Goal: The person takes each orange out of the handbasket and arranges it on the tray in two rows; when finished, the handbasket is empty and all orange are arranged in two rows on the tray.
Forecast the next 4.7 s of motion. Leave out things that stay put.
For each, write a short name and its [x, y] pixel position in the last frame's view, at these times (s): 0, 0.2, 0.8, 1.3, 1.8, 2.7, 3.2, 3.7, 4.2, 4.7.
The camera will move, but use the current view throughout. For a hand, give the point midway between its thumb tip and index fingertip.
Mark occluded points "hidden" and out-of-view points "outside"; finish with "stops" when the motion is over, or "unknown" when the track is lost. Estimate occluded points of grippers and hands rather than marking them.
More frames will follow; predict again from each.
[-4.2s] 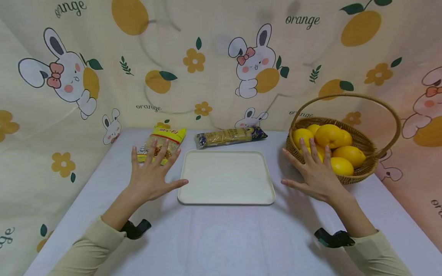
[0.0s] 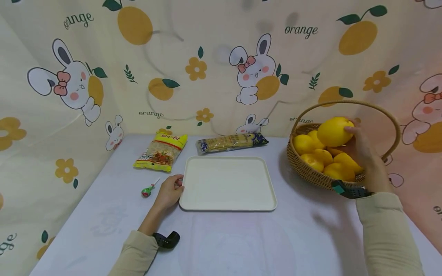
orange: hidden [328, 132] [272, 145] [222, 155] [204, 156] [196, 158] stops

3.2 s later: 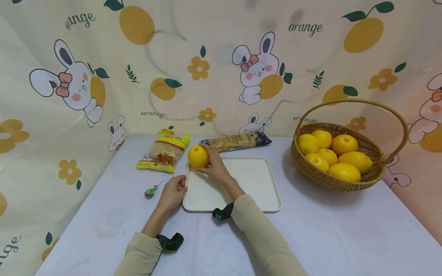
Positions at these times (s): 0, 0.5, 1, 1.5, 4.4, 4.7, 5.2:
orange: [345, 145] [345, 145] [345, 145] [345, 145] [344, 141] [342, 131] [323, 137]
right hand: [203, 156] [202, 156] [202, 156] [218, 151] [349, 131] [348, 124] [327, 127]

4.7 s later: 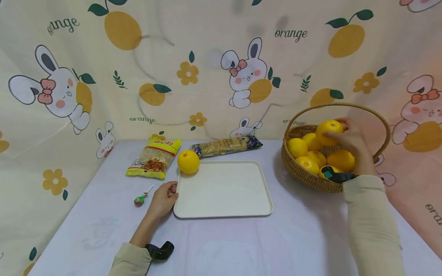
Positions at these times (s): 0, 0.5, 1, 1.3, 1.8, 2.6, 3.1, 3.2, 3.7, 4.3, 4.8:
orange: [329, 133] [311, 139] [276, 149] [250, 161] [225, 159] [213, 163] [212, 161] stops
right hand: [334, 126] [315, 130] [280, 142] [253, 155] [228, 154] [216, 157] [217, 161] stops

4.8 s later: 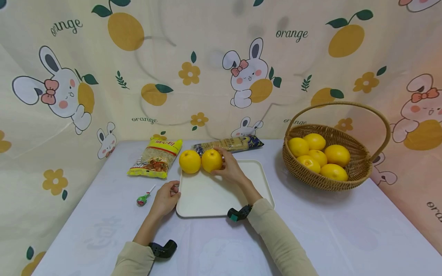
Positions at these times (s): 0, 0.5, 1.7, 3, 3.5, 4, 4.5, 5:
orange: [336, 156] [336, 156] [336, 156] hidden hidden [327, 133] [299, 146] [267, 157]
right hand: [217, 160] [217, 159] [298, 131] unknown

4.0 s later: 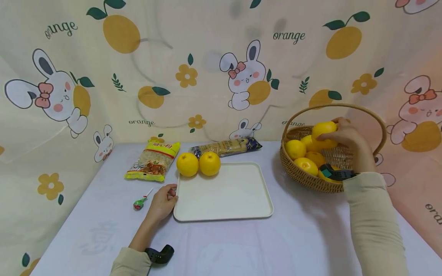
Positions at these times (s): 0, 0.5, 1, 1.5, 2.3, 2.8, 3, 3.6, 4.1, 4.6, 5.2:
orange: [325, 135] [297, 149] [265, 160] [242, 164] [232, 163] stops
right hand: [328, 129] [301, 146] [267, 159] [246, 163] [236, 161] [235, 161] [235, 161] [235, 161] [236, 160] [236, 161] [250, 158]

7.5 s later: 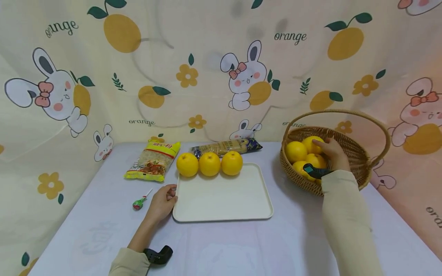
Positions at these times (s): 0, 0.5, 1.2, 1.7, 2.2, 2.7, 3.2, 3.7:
orange: [314, 146] [312, 145] [316, 140] [315, 139] [307, 148] [274, 162] [259, 166] [256, 165]
right hand: [324, 140] [318, 146] [321, 136] [319, 133] [308, 143] [277, 156] [262, 164] [258, 163]

